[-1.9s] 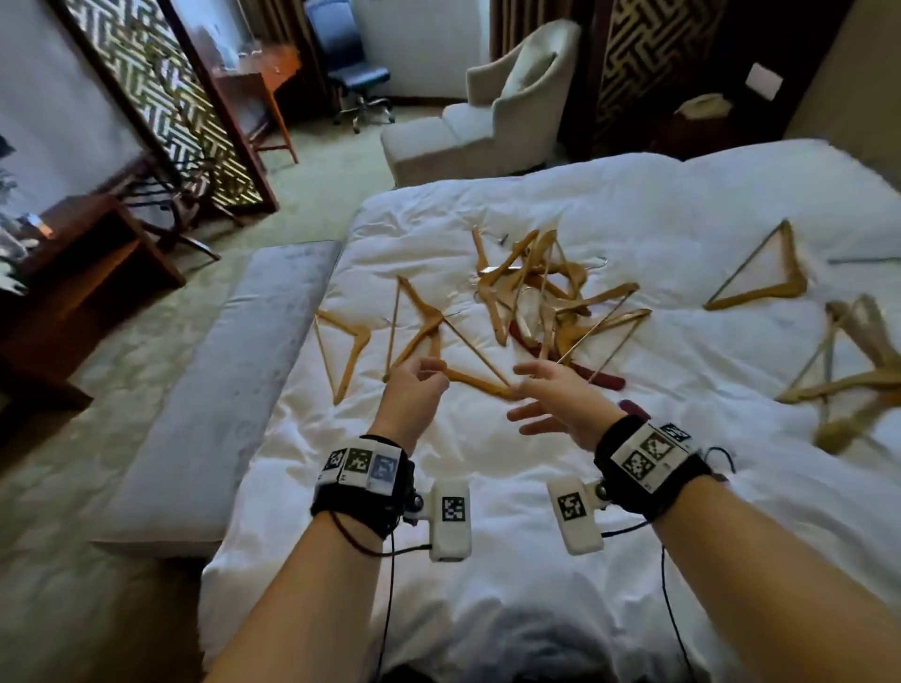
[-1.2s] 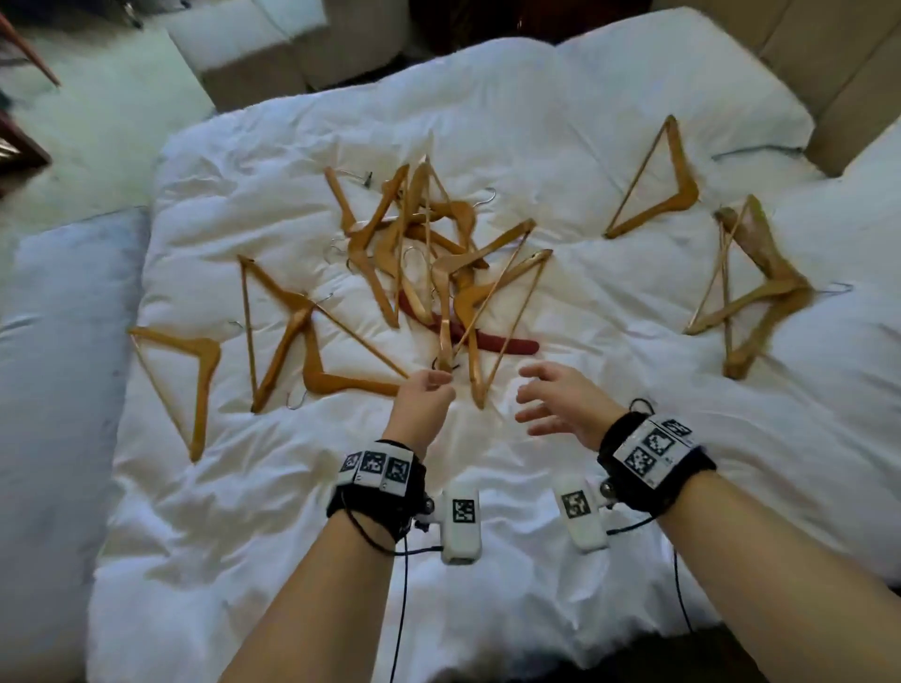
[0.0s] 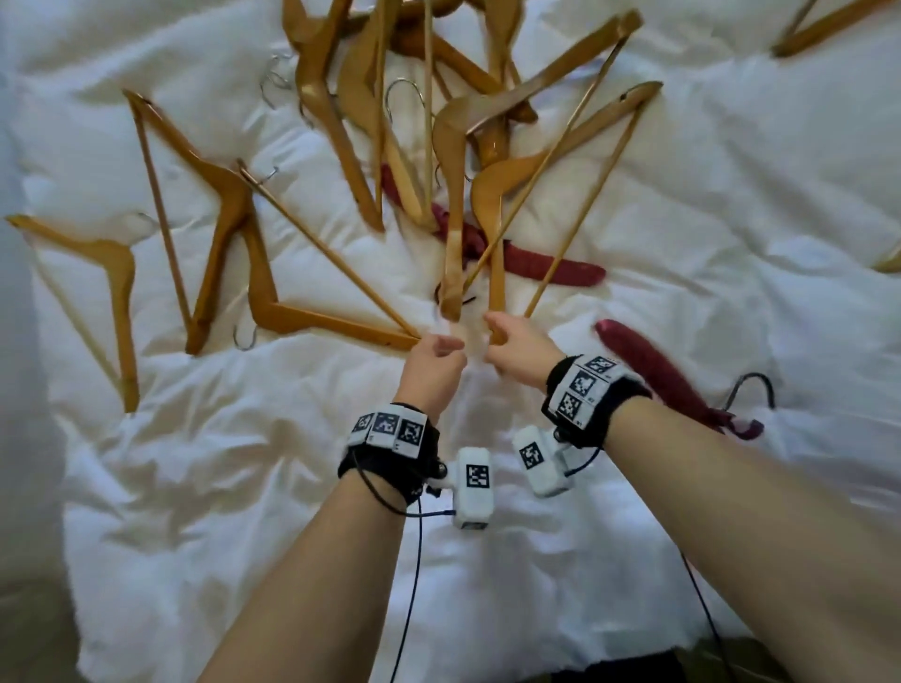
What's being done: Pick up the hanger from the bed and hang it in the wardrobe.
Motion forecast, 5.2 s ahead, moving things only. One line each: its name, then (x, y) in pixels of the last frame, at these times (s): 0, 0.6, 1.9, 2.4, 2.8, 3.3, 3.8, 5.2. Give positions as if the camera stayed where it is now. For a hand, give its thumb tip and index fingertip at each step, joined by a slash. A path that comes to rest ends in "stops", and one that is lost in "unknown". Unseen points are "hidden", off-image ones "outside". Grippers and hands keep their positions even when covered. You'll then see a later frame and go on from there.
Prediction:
slim wooden hanger: (491, 183) (492, 193) (646, 266) (682, 242) (746, 166) (790, 157) outside hidden
left hand: (459, 354)/(463, 342) (453, 361)/(458, 349) (552, 373)/(559, 359) (702, 364)/(707, 387) (755, 327)/(750, 337) (725, 308)/(740, 331) unknown
right hand: (488, 351)/(485, 314) (490, 347)/(484, 334) (661, 365)/(644, 368) (682, 357)/(655, 370) (775, 320)/(714, 294) (864, 341)/(800, 289) outside unknown

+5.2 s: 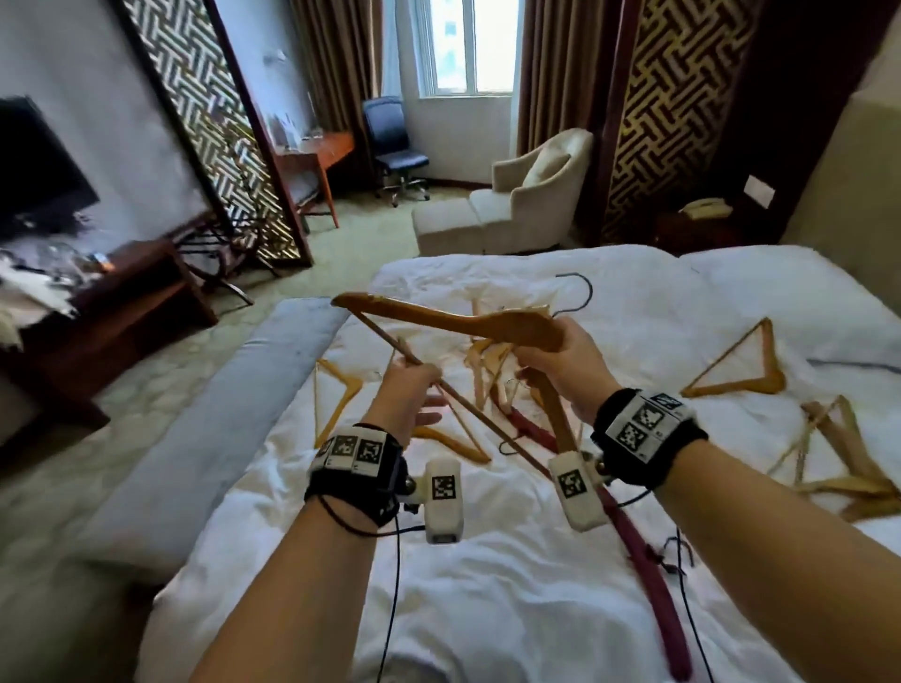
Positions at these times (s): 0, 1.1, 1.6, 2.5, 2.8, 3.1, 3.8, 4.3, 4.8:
left hand: (440, 367)/(433, 366) outside unknown
right hand: (514, 352)/(528, 328) outside unknown

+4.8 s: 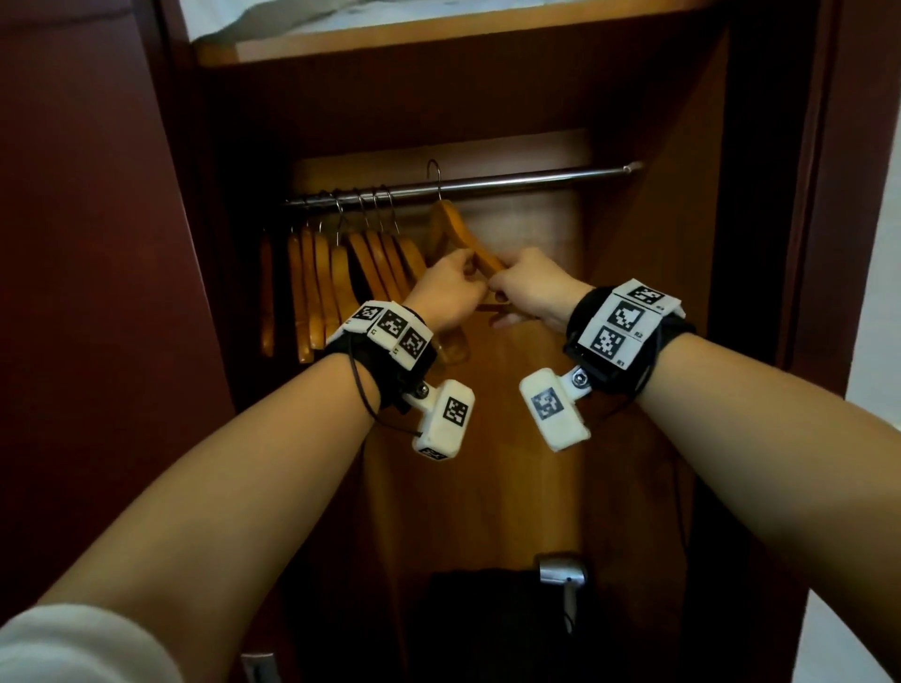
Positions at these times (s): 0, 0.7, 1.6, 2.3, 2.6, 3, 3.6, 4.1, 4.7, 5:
slim wooden hanger: (446, 223) (439, 237) (431, 253) (421, 256) (428, 255) (436, 265) (436, 265) (436, 265) hidden hidden
bunch of wooden hangers: (345, 282) (345, 282) (345, 282) (350, 279) (359, 278) (350, 302) (350, 302) (350, 302) hidden hidden
left hand: (490, 282)/(487, 255) (459, 300)/(470, 264) (447, 347)/(444, 297) (413, 337)/(403, 306) (426, 350)/(418, 329) (446, 357)/(433, 320) (488, 400)/(494, 370) (713, 566)/(731, 529) unknown
right hand: (489, 282)/(475, 275) (474, 287)/(463, 280) (462, 315)/(448, 307) (456, 321)/(453, 293) (460, 324)/(447, 309) (472, 347)/(472, 317) (509, 412)/(520, 371) (796, 635)/(804, 573) unknown

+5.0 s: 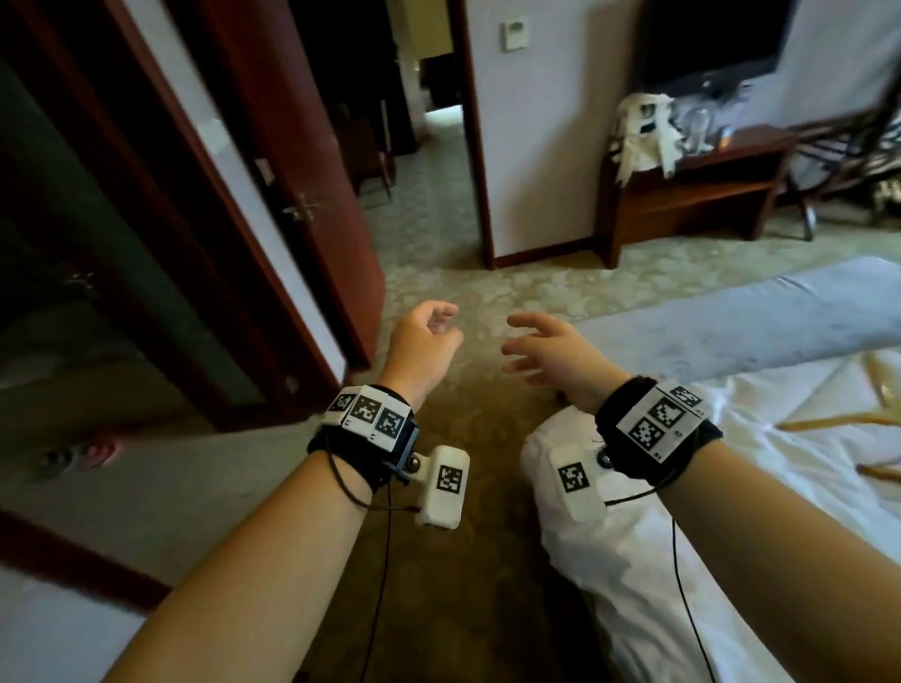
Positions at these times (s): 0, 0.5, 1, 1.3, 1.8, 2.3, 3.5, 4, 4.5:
left hand: (457, 330)/(461, 310) (742, 306)/(750, 298) outside outside outside outside outside outside outside
right hand: (505, 341)/(505, 320) (789, 338)/(804, 326) outside outside outside outside outside outside outside

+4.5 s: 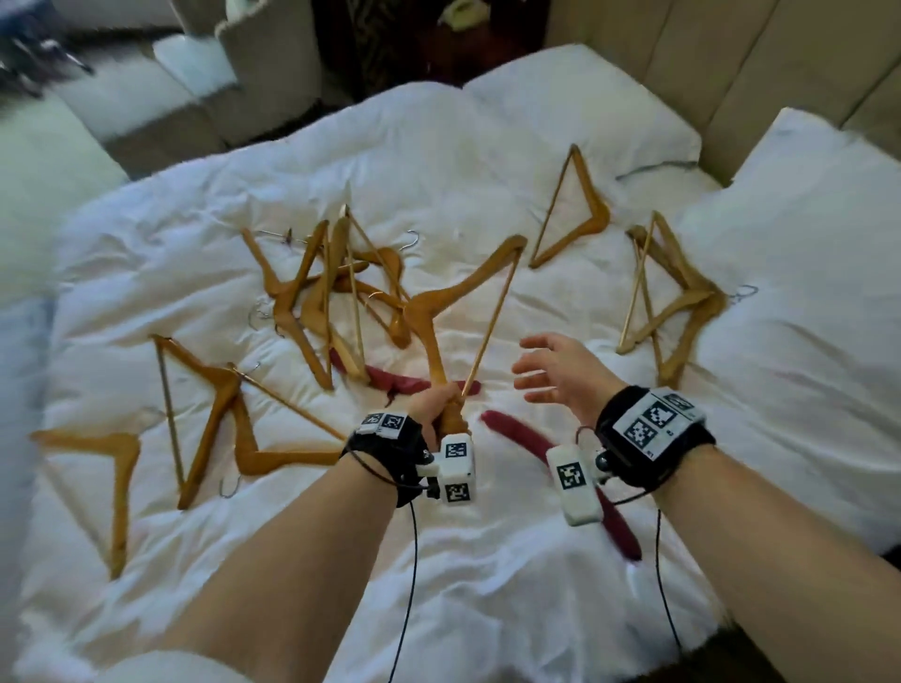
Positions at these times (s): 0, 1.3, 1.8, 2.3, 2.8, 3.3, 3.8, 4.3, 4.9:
wide-shouldered wooden hanger: (421, 310) (553, 192) (525, 154) (215, 417) hidden hidden hidden hidden hidden
left hand: (463, 404)/(461, 408) (274, 348)/(299, 287) (363, 237)/(347, 181) (303, 585)/(305, 575) unknown
right hand: (520, 361)/(517, 346) (540, 277)/(567, 286) (549, 268)/(598, 273) (344, 559)/(344, 551) unknown

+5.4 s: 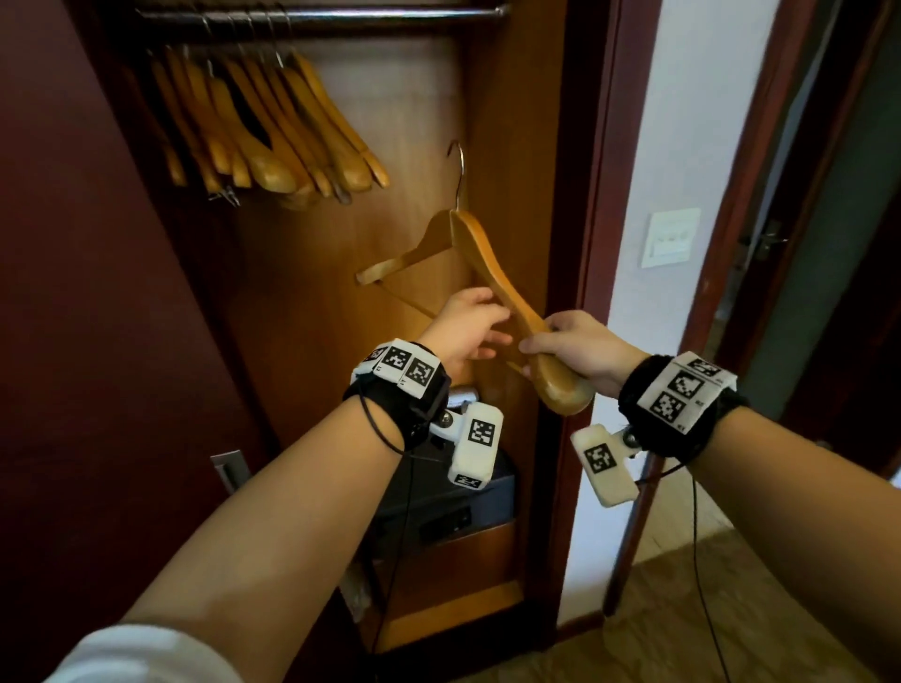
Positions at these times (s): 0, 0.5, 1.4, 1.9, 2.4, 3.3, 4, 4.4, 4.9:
wide-shouldered wooden hanger: (459, 232) (434, 163) (371, 63) (366, 69) (357, 84) (352, 87) (324, 88) (296, 88) (264, 88)
bunch of wooden hangers: (246, 130) (246, 130) (246, 130) (246, 130) (246, 130) (248, 128) (222, 131) (200, 130) (176, 130)
left hand: (508, 308)/(499, 291) (484, 239)/(471, 219) (396, 152)/(396, 132) (390, 161)/(387, 138) (382, 167)/(379, 145) (338, 197)/(344, 169) (275, 191)/(294, 185) (247, 189)/(261, 183) (233, 191)/(233, 177)
right hand: (521, 349)/(527, 350) (486, 262)/(493, 265) (417, 140)/(432, 145) (403, 137)/(418, 139) (382, 148)/(394, 152) (383, 170)/(378, 149) (342, 172)/(342, 151) (312, 171)/(313, 151) (279, 174)/(286, 154)

